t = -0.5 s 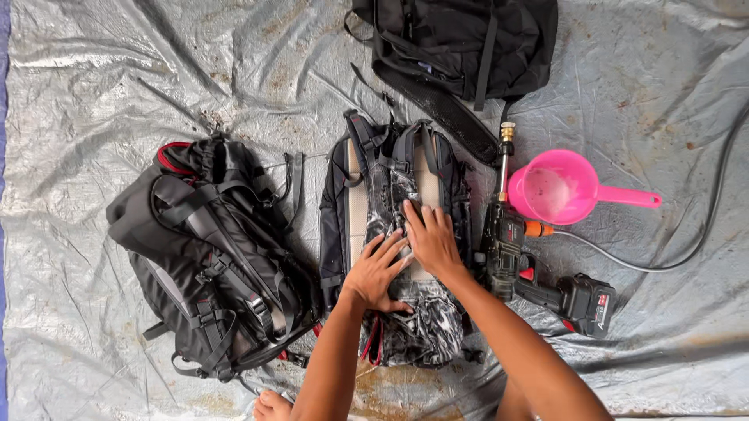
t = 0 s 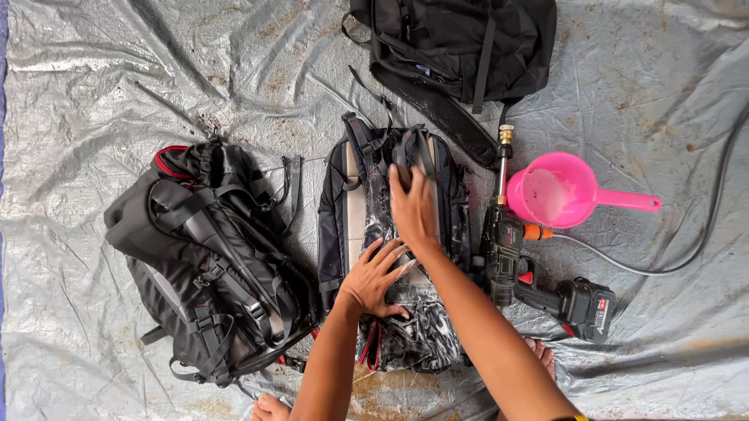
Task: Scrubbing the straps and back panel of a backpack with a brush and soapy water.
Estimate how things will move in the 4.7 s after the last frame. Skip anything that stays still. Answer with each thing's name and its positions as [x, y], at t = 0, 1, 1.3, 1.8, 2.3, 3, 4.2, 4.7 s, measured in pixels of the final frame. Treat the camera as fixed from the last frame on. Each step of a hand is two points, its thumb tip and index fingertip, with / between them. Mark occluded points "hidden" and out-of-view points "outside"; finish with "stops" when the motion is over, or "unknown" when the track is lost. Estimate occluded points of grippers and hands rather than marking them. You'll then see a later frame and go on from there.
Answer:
small scrub brush: [406, 184] [395, 181] [404, 239] [404, 240] [402, 206] [404, 234] [404, 236] [404, 230]
left hand: [410, 320]/[413, 264] [413, 267]/[388, 223] [399, 254]/[382, 222] [399, 283]/[378, 215] [401, 281]/[383, 226] [398, 277]/[387, 217] [396, 279]/[389, 216] [361, 228]/[355, 219]
right hand: [395, 192]/[393, 169] [377, 170]/[391, 152] [391, 240]/[400, 218] [390, 242]/[395, 221] [390, 212]/[399, 189] [393, 239]/[399, 214] [394, 243]/[397, 219] [396, 232]/[400, 207]

